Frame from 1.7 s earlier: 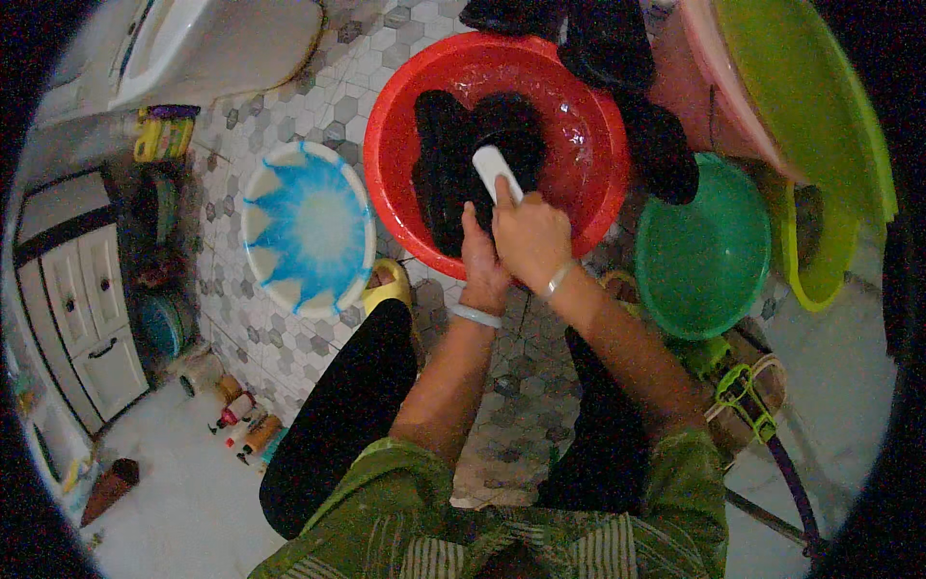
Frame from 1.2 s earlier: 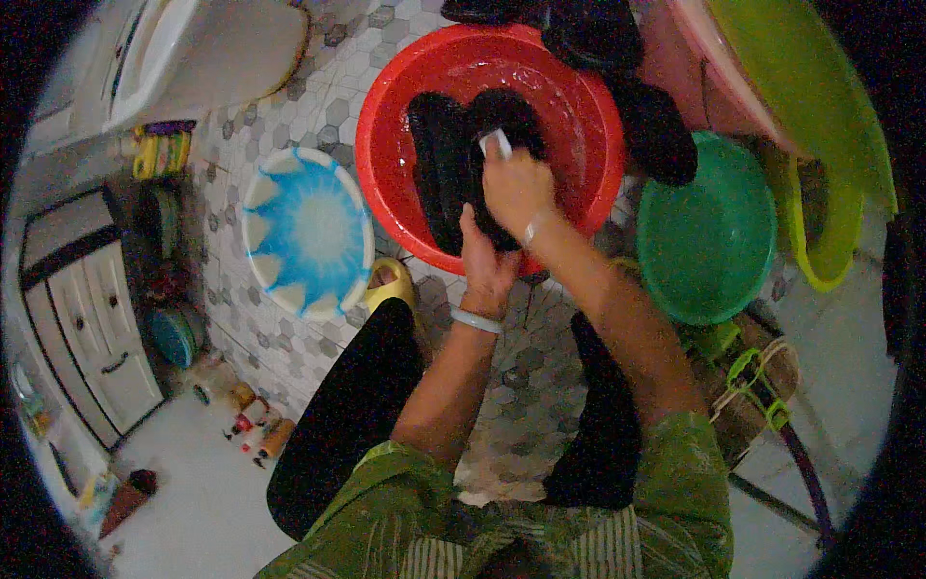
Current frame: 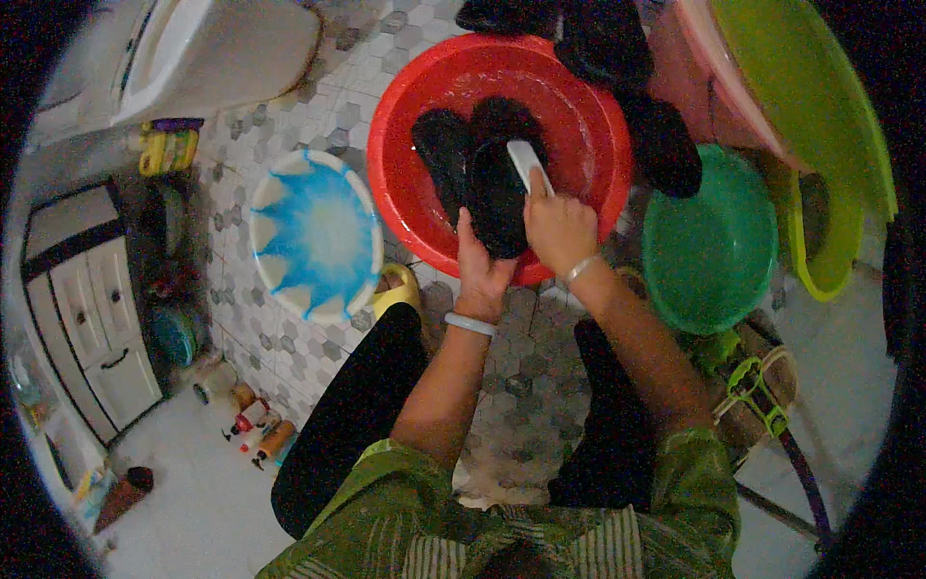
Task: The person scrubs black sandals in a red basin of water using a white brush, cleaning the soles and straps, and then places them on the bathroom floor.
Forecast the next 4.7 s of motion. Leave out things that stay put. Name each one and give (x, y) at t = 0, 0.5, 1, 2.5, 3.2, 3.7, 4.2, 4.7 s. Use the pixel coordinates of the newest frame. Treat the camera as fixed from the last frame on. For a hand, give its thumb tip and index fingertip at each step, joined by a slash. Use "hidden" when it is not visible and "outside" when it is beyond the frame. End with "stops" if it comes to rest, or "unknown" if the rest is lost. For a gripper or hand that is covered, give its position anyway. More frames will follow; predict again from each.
white scrub brush: (530, 169) (531, 162) hidden (499, 204) (533, 143) (503, 162) (492, 208) (491, 219)
black sandal: (502, 177) (509, 181) (516, 178) (500, 154) (508, 152) (495, 147) (509, 150) (511, 152)
left hand: (469, 208)/(500, 193) (475, 216)/(504, 201) (485, 212)/(515, 201) (456, 187)/(487, 172) (461, 181)/(489, 163) (449, 185)/(481, 166) (445, 194)/(471, 179) (453, 189)/(481, 177)
right hand: (534, 195)/(539, 167) (527, 187)/(535, 166) (514, 158)/(521, 152) (520, 227)/(510, 194) (531, 170)/(533, 142) (520, 201)/(523, 167) (495, 234)/(491, 195) (513, 244)/(502, 206)

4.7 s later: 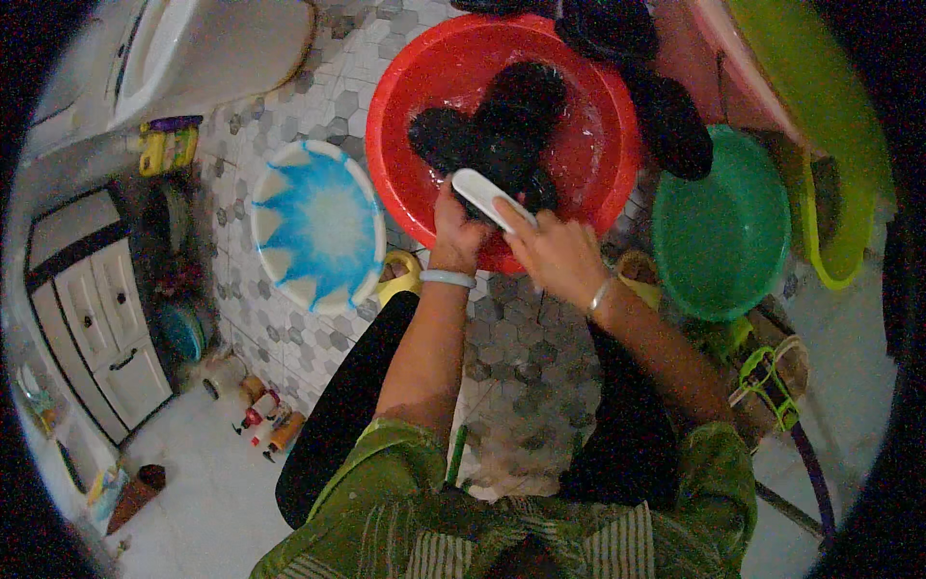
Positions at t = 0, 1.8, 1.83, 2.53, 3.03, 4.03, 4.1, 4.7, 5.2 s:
white scrub brush: (492, 201) (534, 141) (527, 149) (519, 222) (493, 169) (499, 141) (502, 122) (510, 170) (528, 207)
black sandal: (511, 135) (509, 135) (508, 134) (507, 135) (524, 123) (519, 116) (525, 121) (512, 111) (501, 116)
left hand: (453, 173)/(481, 161) (459, 162)/(487, 148) (457, 163)/(486, 149) (448, 161)/(482, 143) (465, 176)/(489, 158) (496, 178)/(509, 164) (489, 172)/(508, 154) (473, 159)/(510, 150) (439, 144)/(482, 122)
right hand: (515, 226)/(503, 188) (548, 182)/(545, 146) (539, 193)/(536, 155) (541, 256)/(524, 217) (517, 224)/(503, 182) (520, 199)/(511, 156) (518, 169)/(511, 129) (534, 223)/(522, 171) (553, 243)/(529, 204)

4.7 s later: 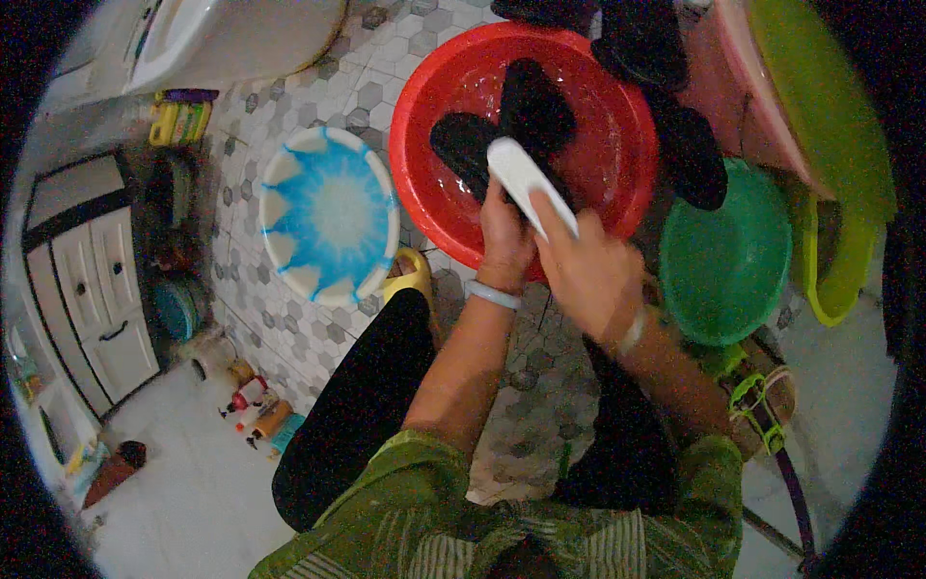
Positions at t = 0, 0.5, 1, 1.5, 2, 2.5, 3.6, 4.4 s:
white scrub brush: (530, 188) (543, 225) (520, 200) (490, 199) (527, 200) (573, 231) (572, 144) (558, 170)
black sandal: (532, 127) (524, 133) (530, 132) (510, 131) (520, 131) (527, 129) (519, 146) (516, 151)
left hand: (490, 171)/(526, 165) (461, 154)/(504, 137) (467, 160)/(512, 140) (454, 169)/(483, 141) (497, 180)/(503, 156) (559, 193)/(560, 179) (524, 191)/(513, 174) (498, 180)/(516, 168)
right hand: (546, 240)/(540, 191) (562, 261)/(545, 223) (561, 243)/(538, 211) (545, 222)/(515, 198) (548, 248)/(532, 206) (585, 281)/(582, 242) (595, 173)/(594, 146) (579, 213)/(575, 176)

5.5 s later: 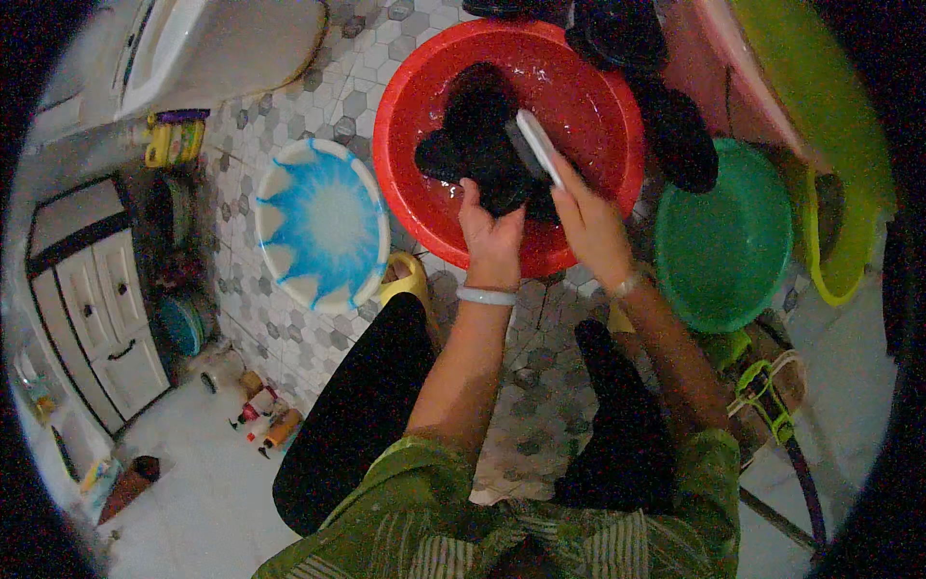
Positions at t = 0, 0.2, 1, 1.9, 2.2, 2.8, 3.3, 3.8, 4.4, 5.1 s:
white scrub brush: (538, 148) (540, 209) (538, 223) (478, 140) (503, 186) (503, 173) (519, 231) (507, 162) (515, 137) (503, 146)
black sandal: (489, 139) (483, 143) (478, 142) (497, 133) (486, 149) (507, 142) (490, 150) (487, 164) (504, 164) (508, 171)
left hand: (470, 176)/(491, 158) (472, 183)/(491, 164) (436, 169)/(464, 133) (472, 169)/(495, 150) (455, 175)/(483, 161) (466, 170)/(490, 151) (453, 176)/(476, 157) (474, 193)/(494, 179) (503, 206)/(506, 192) (512, 216)/(506, 199)
right hand: (559, 200)/(560, 158) (558, 239)/(560, 196) (572, 260)/(549, 229) (512, 172)/(504, 134) (532, 210)/(528, 176) (523, 208)/(522, 170) (537, 256)/(528, 215) (528, 193)/(532, 169) (517, 154)/(530, 141) (503, 160)/(515, 142)

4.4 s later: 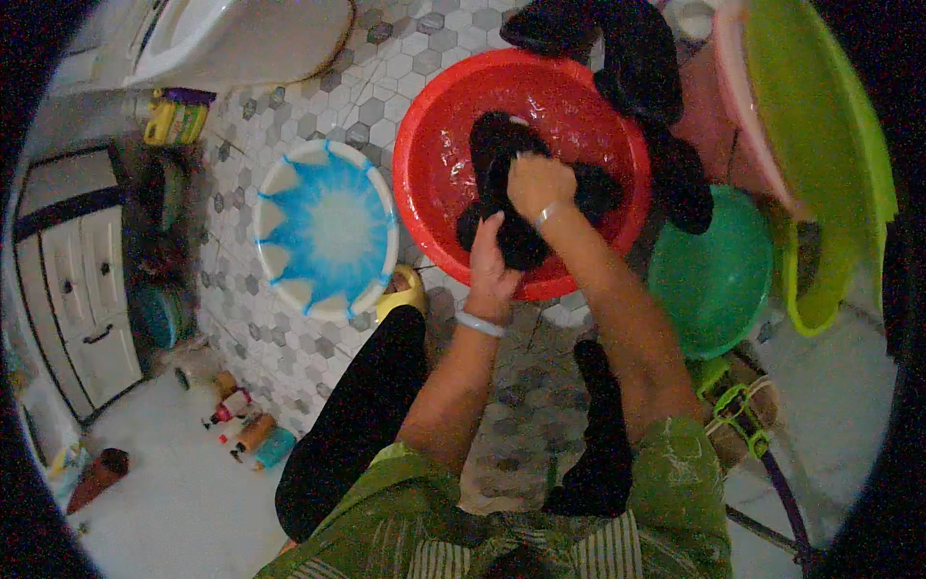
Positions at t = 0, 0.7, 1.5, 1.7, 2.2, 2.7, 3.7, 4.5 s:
white scrub brush: (518, 164) (506, 171) (492, 179) (481, 198) (486, 214) (500, 187) hidden hidden
black sandal: (508, 188) (508, 195) (504, 186) (491, 189) (480, 193) (477, 198) (488, 191) (498, 187)
left hand: (504, 227)/(507, 215) (509, 238)/(503, 222) (503, 233)/(495, 215) (499, 236)/(499, 219) (493, 246)/(481, 220) (492, 245)/(477, 216) (498, 229)/(484, 201) (506, 236)/(492, 210)
right hand: (519, 180)/(531, 168) (505, 184)/(516, 168) (484, 202)/(492, 178) (489, 220)/(498, 194) (493, 236)/(503, 220) (505, 209)/(520, 198) (495, 181)/(503, 159) (484, 186)/(489, 167)

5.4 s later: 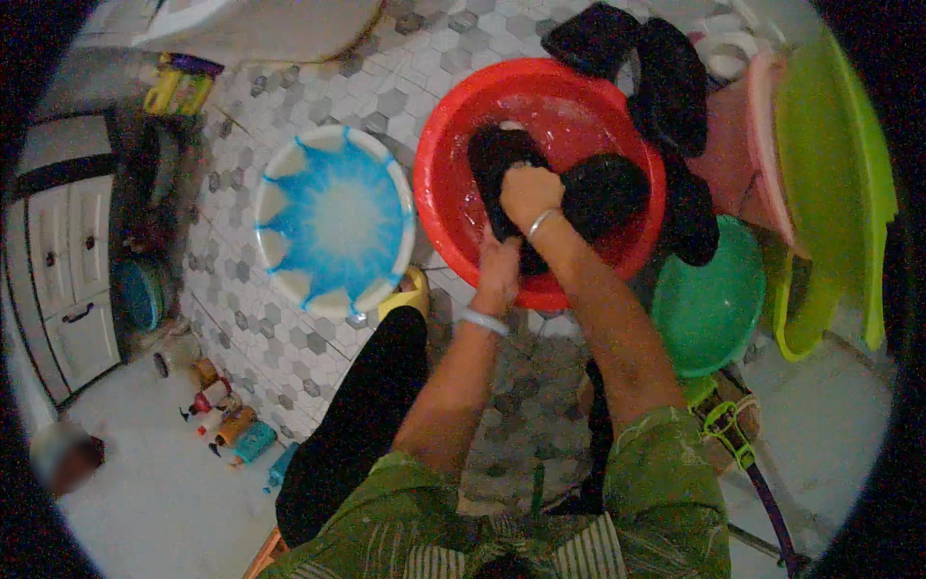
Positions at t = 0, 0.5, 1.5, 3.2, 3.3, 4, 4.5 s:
white scrub brush: hidden (508, 184) (497, 184) (481, 228) (487, 247) (510, 177) (517, 175)
black sandal: (508, 193) (489, 192) (499, 191) (495, 178) (494, 177) (494, 173) (516, 199)
left hand: (515, 241)/(501, 212) (489, 234)/(481, 218) (475, 230)/(505, 217) (446, 222)/(482, 209) (441, 222)/(480, 209) (479, 219)/(495, 210) (509, 236)/(506, 226)
right hand: (514, 186)/(522, 172) (512, 208)/(522, 181) (498, 210)/(503, 182) (497, 264)/(492, 229) (503, 280)/(496, 243) (532, 229)/(537, 187) (516, 187)/(523, 172)

